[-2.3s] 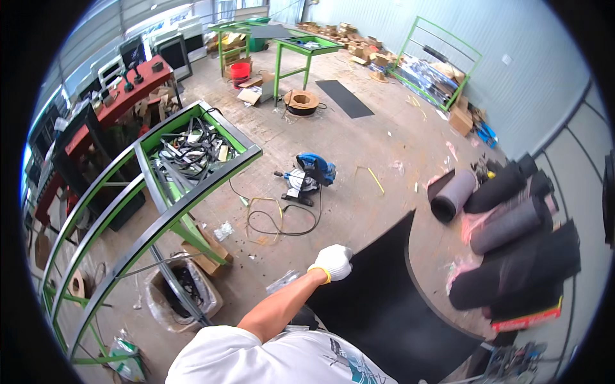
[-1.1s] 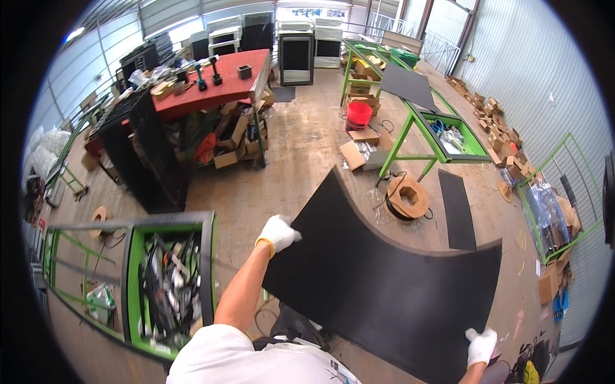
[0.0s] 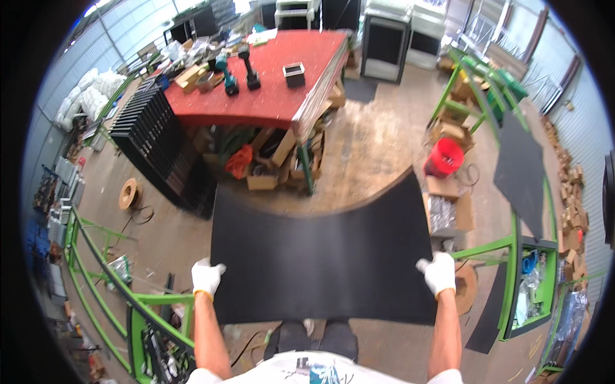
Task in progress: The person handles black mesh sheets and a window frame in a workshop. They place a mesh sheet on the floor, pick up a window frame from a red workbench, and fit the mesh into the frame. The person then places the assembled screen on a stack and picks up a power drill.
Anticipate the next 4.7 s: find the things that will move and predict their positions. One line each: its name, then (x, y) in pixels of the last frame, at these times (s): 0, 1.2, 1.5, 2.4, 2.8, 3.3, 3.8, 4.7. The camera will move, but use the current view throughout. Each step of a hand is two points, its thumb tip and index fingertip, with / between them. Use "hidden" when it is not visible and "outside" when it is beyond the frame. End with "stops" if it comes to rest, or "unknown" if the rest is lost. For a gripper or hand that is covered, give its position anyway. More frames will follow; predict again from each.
stack of black mesh sheets: (322, 267) (294, 258) (289, 248) (289, 242) (289, 242) (300, 252) (298, 257) (301, 259)
left hand: (222, 267)/(216, 261) (203, 228)/(199, 227) (197, 244)/(189, 234) (305, 293)/(296, 287) (322, 234)/(321, 225) (334, 219)/(340, 214) (334, 221)/(338, 220) (335, 225)/(338, 223)
right hand: (419, 262)/(431, 262) (356, 241)/(363, 241) (354, 255)/(359, 257) (368, 288)/(371, 290) (361, 252)/(361, 250) (359, 238)/(359, 235) (352, 223)/(351, 218) (355, 223)/(352, 218)

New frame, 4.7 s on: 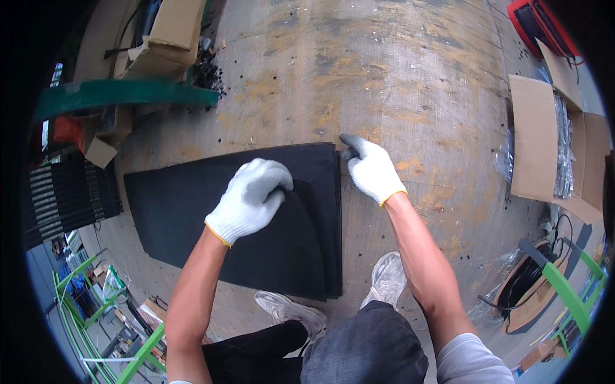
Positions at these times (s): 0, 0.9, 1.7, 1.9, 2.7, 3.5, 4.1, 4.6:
right hand: (351, 156)/(343, 136) (336, 186)/(316, 160) (344, 166)/(339, 144) (345, 169)/(338, 145) (339, 180)/(341, 159) (333, 189)/(329, 167) (347, 159)/(338, 142) (341, 172)/(330, 146)

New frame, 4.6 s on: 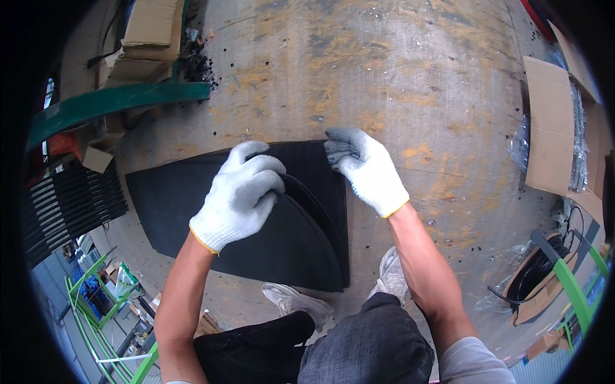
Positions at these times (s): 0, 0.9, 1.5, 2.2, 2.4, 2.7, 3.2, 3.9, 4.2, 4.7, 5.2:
stack of black mesh sheets: (252, 245) (252, 242) (252, 240) (249, 242) (250, 239) (249, 240) (248, 240) (238, 205) stops
left hand: (267, 193)/(275, 189) (266, 196)/(272, 192) (266, 194)/(273, 189) (266, 192)/(273, 188) (262, 197)/(269, 193) (261, 198)/(268, 194) (261, 197)/(268, 193) (227, 182)/(223, 135) (216, 259)/(208, 230) outside unknown
right hand: (344, 161)/(331, 133) (356, 174)/(350, 149) (341, 173)/(339, 147) (334, 195)/(324, 162) (334, 199)/(322, 164) (343, 177)/(342, 150) (330, 191)/(326, 169) (386, 184)/(389, 169) (410, 263)/(411, 250) (463, 354)/(461, 343) unknown

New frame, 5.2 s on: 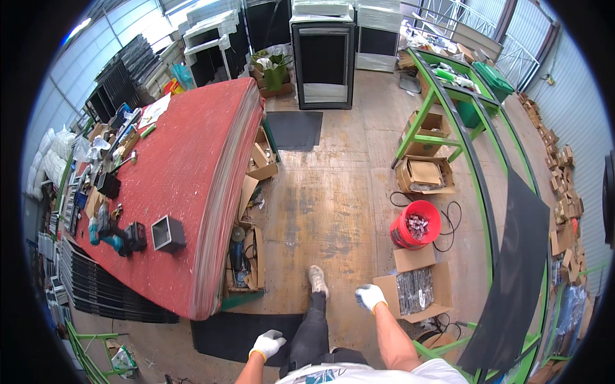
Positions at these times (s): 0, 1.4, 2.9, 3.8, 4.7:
uneven pile of black mesh sheets: (293, 130) (293, 130) (296, 117) (297, 115) (299, 112)
left hand: (285, 340)/(280, 335) (301, 124)/(299, 121) (299, 120)/(302, 116) (296, 118)/(299, 116) (294, 117)/(297, 115)
right hand: (357, 291)/(355, 291) (318, 147)/(319, 150) (317, 124)/(318, 124) (318, 122)/(320, 120) (308, 114)/(306, 114)

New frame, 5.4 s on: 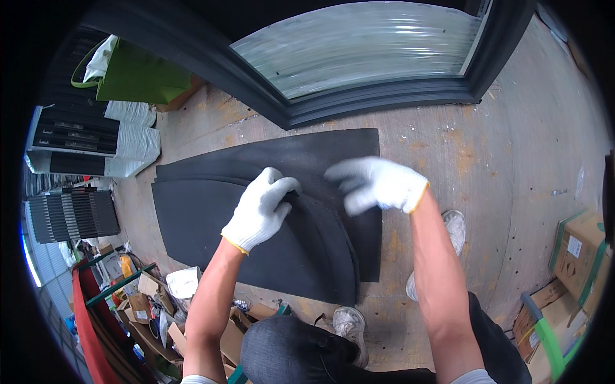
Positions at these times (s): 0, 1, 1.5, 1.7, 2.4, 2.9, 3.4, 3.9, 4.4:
uneven pile of black mesh sheets: (274, 235) (292, 260) (292, 260) (292, 260) (292, 260) (292, 260) (292, 260) hidden hidden
left hand: (284, 206)/(294, 188) (294, 336)/(296, 317) (270, 357)/(279, 338) outside outside outside outside outside outside
right hand: (354, 199)/(336, 165) (501, 319)/(497, 313) outside outside outside outside outside outside (136, 378)/(142, 374)

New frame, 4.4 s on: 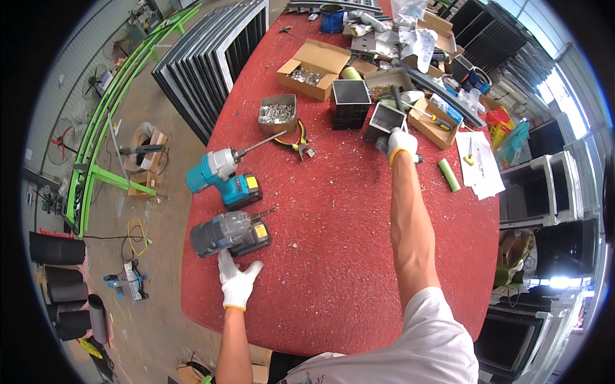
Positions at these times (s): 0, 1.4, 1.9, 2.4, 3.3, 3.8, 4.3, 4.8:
teal cordless drill: (221, 178) (213, 171) (207, 107) (233, 77) (238, 87) stops
black cordless drill: (231, 235) (237, 213) (334, 110) (328, 78) (323, 95) stops
yellow-handled pliers: (299, 144) (299, 144) (299, 144) (299, 144) (338, 173) (437, 128) hidden hidden
left hand: (256, 263)/(224, 245) (244, 187)/(244, 174) (231, 112)/(226, 113) (250, 89)/(239, 87) (225, 238)/(210, 221) (238, 253)/(228, 239) (257, 253)/(247, 241) (223, 318)/(215, 308)
right hand: (394, 127)/(389, 137) (230, 227)/(242, 206) (321, 130)/(327, 100) (317, 87)/(322, 76) (340, 186)/(350, 177) (443, 133)/(450, 129) (312, 276)/(310, 266) (287, 261)/(285, 252)

